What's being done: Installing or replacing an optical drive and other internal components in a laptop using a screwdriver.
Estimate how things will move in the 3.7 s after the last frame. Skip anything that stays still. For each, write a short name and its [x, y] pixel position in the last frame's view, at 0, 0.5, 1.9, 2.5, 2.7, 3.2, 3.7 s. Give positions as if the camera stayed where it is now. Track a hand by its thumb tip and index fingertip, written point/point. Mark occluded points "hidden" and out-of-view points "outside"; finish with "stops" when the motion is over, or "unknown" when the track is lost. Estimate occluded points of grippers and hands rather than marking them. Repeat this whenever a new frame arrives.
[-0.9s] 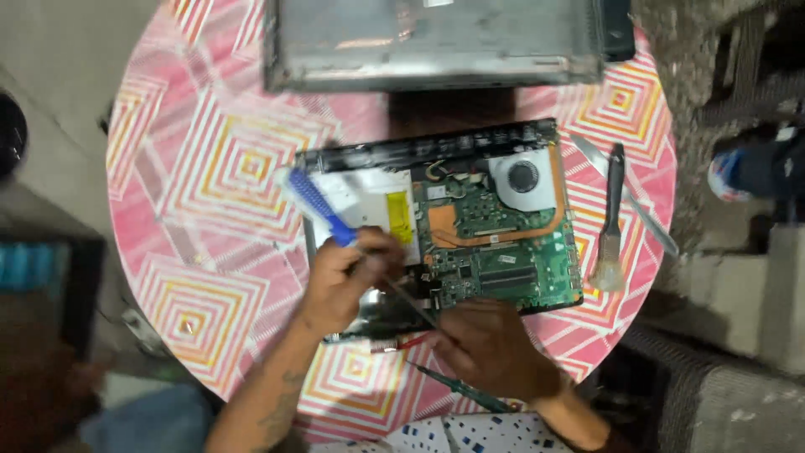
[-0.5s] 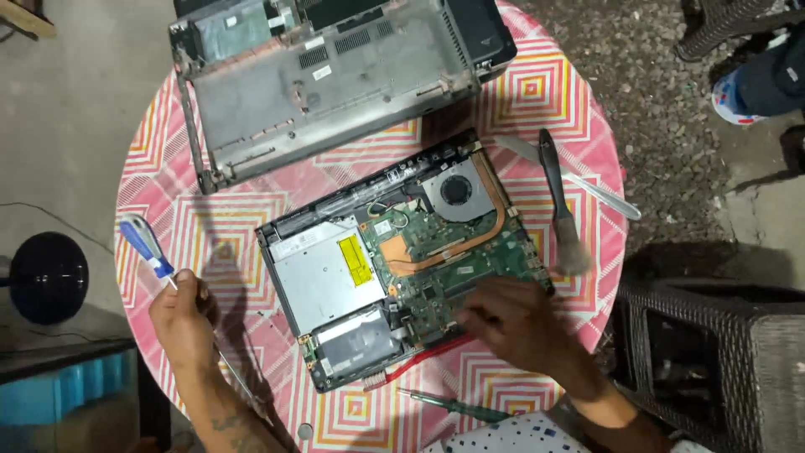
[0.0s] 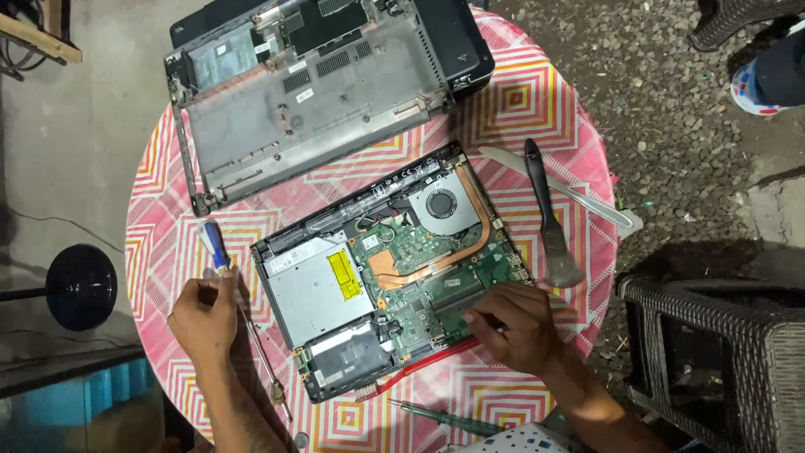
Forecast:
blue-handled long screwdriver: [221, 263] [175, 267] stops
gray laptop bottom cover: [308, 96] [307, 90] [305, 192] [349, 203] [343, 216] [350, 185] [359, 179]
left hand: [227, 273]/[223, 293] [201, 168]/[200, 184] [225, 298]/[217, 298] [237, 280]/[241, 302] [216, 286]/[219, 284] [230, 260]/[237, 277] [244, 256]/[248, 277]
right hand: [467, 313]/[478, 324] [476, 303]/[482, 314] [464, 176]/[461, 173] [482, 151]/[471, 146] [476, 148]/[459, 143] [476, 136]/[473, 142] [478, 137]/[469, 135]

